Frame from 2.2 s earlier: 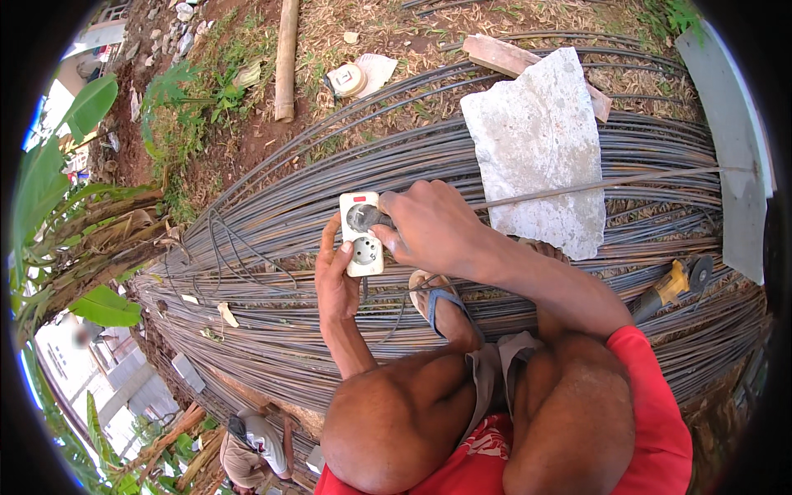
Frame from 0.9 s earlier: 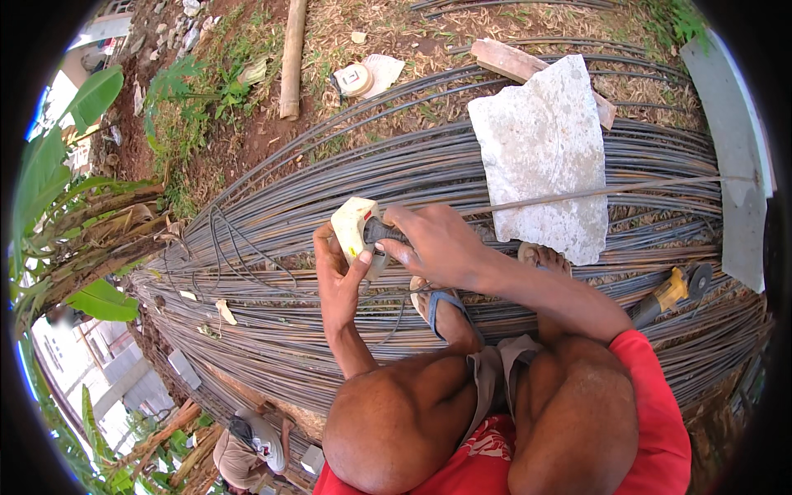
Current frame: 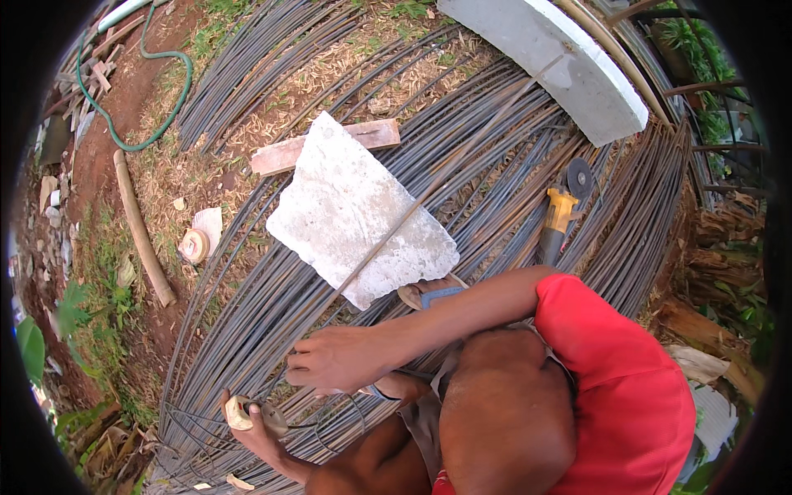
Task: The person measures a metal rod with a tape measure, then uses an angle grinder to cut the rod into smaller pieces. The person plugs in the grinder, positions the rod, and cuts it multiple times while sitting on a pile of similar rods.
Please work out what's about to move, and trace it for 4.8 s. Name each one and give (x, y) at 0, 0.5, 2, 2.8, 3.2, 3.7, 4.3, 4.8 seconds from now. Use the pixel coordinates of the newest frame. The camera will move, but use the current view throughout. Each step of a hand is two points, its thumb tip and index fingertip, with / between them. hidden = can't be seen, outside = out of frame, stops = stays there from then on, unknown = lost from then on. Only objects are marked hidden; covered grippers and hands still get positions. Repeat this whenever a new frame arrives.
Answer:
white power strip: (251, 416) (253, 429) hidden (301, 455) stops
black grinder plug: (251, 410) (244, 426) hidden hidden hidden hidden hidden hidden
black extension cable: (188, 427) (188, 427) (205, 445) (307, 484) outside (265, 491) stops
left hand: (250, 402)/(224, 392) (235, 420)/(238, 414) (237, 410)/(223, 432) outside outside (263, 432)/(242, 439) (254, 361)/(239, 355) (266, 367)/(265, 377)
right hand: (322, 391)/(300, 375) (470, 252)/(466, 238) (465, 215)/(464, 213) (455, 209)/(456, 200) (456, 201)/(456, 197) (471, 251)/(469, 242) (499, 251)/(497, 241) (536, 225)/(533, 227)

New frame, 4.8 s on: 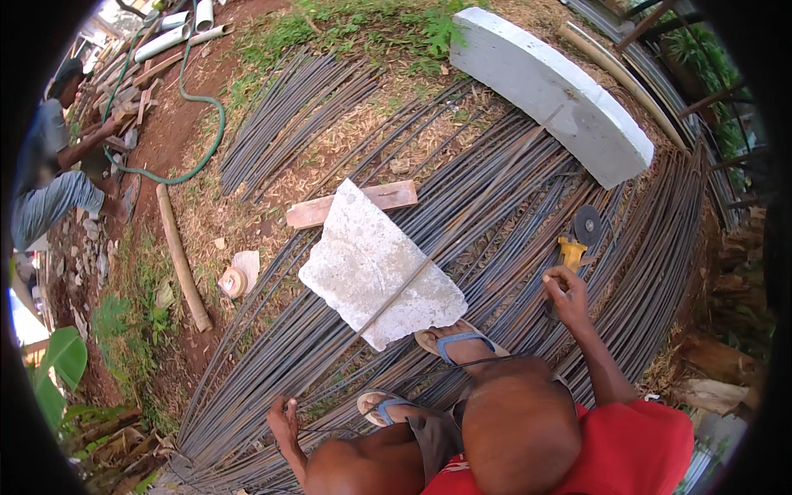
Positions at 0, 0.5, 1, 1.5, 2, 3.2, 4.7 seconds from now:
yellow angle grinder: (573, 252) (573, 252) (573, 252) (573, 252) (570, 258) (500, 194) (529, 198)
left hand: (291, 394)/(289, 403) (288, 395)/(282, 405) (292, 389)/(286, 392) (297, 387)/(293, 391) (285, 373)/(284, 372) (505, 313)/(488, 285) (488, 299)/(476, 289)
right hand: (543, 274)/(541, 275) (495, 168)/(479, 177) (510, 160)/(492, 169) (564, 249)/(567, 242) (557, 268)/(564, 266) (486, 227)/(488, 204) (511, 207)/(509, 197)

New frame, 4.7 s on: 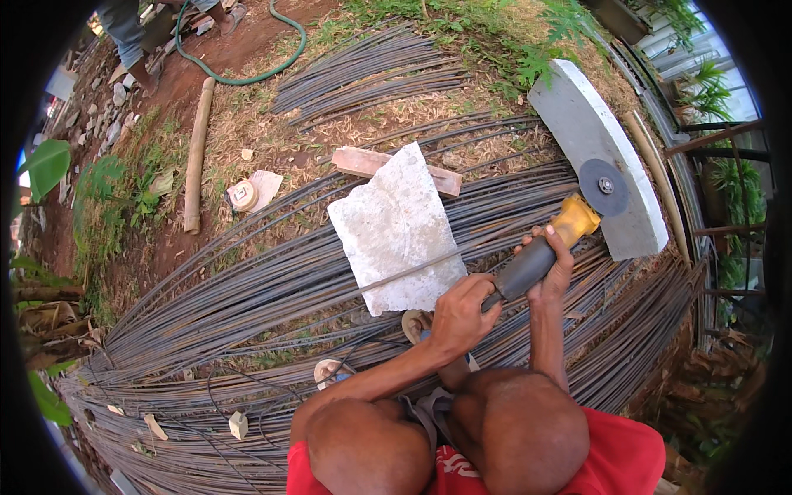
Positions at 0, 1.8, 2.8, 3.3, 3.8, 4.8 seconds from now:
yellow angle grinder: (569, 225) (541, 284) (522, 295) (511, 301) (520, 307) (509, 297)
left hand: (497, 303)/(491, 289) (320, 317)/(303, 332) (319, 315)/(300, 330) (319, 312)/(291, 332) (323, 304)/(295, 326) (322, 312)/(293, 335)
right hand: (548, 229)/(546, 222) (522, 313)/(537, 272) (510, 330)/(535, 280) (498, 333)/(525, 287) (500, 341)/(534, 293) (498, 328)/(520, 284)

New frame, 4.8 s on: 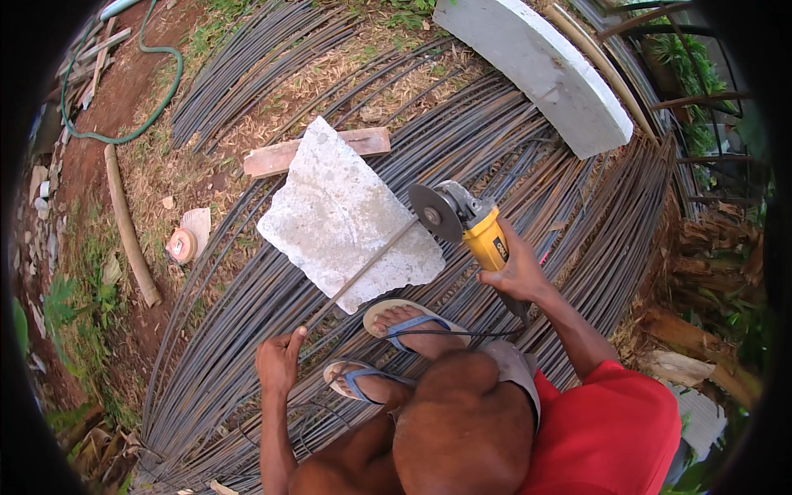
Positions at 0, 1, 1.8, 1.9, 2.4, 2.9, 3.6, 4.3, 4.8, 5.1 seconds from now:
right hand: (482, 275)/(489, 220) (481, 270)/(488, 217) (482, 266)/(485, 218) (482, 266)/(485, 216) (485, 270)/(490, 223) (487, 266)/(488, 222) (487, 266)/(488, 224) (488, 263)/(487, 219) (484, 258)/(486, 212) (490, 266)/(493, 222)

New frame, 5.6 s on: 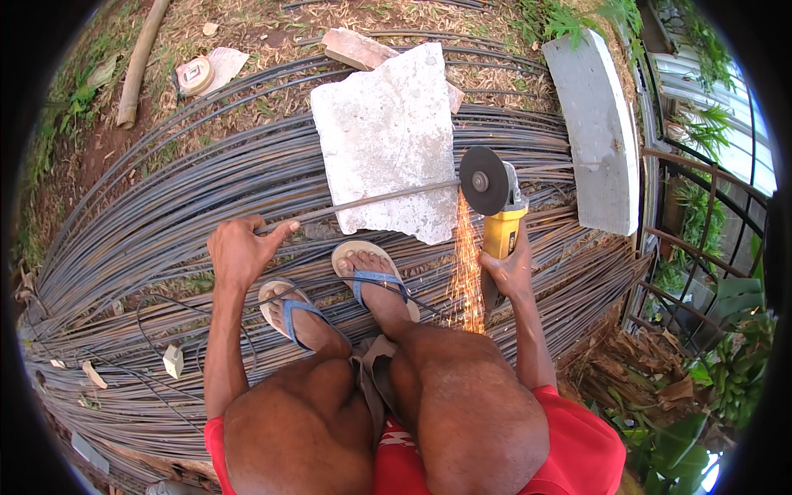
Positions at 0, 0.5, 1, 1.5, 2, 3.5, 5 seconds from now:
yellow angle grinder: (500, 225) (500, 231) (497, 229) (521, 245) (525, 255) (552, 274) (520, 247)
left hand: (295, 225)/(253, 246) (294, 225)/(252, 249) (295, 226)/(254, 249) (266, 238)/(236, 245) (203, 248)/(183, 264) (236, 214)/(214, 233) (288, 194)/(252, 209)
right hand: (481, 253)/(501, 217) (483, 258)/(500, 223) (479, 257)/(498, 219) (494, 267)/(513, 238) (502, 271)/(522, 246) (528, 286)/(550, 263) (498, 271)/(530, 230)

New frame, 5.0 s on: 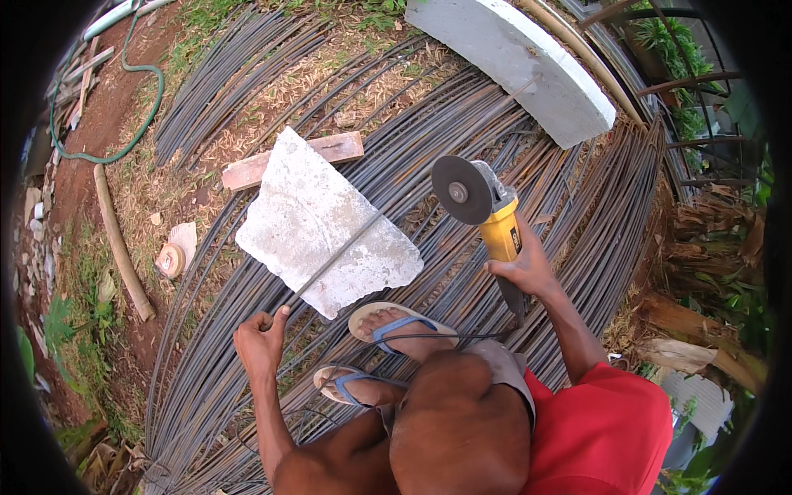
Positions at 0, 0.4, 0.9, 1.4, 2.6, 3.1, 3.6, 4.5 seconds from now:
yellow angle grinder: (497, 229) (459, 230) (457, 230) (456, 230) (454, 221) (457, 222) (464, 222) (460, 216)
left hand: (282, 309)/(265, 334) (286, 306)/(270, 334) (289, 307)/(275, 331) (289, 305)/(275, 331) (290, 304)/(276, 330) (293, 304)/(278, 330) stops
right hand: (487, 267)/(501, 205) (457, 266)/(461, 211) (456, 267)/(461, 213) (456, 268)/(461, 214) (454, 257)/(458, 211) (454, 257)/(458, 215) (460, 260)/(463, 218) (456, 253)/(459, 208)

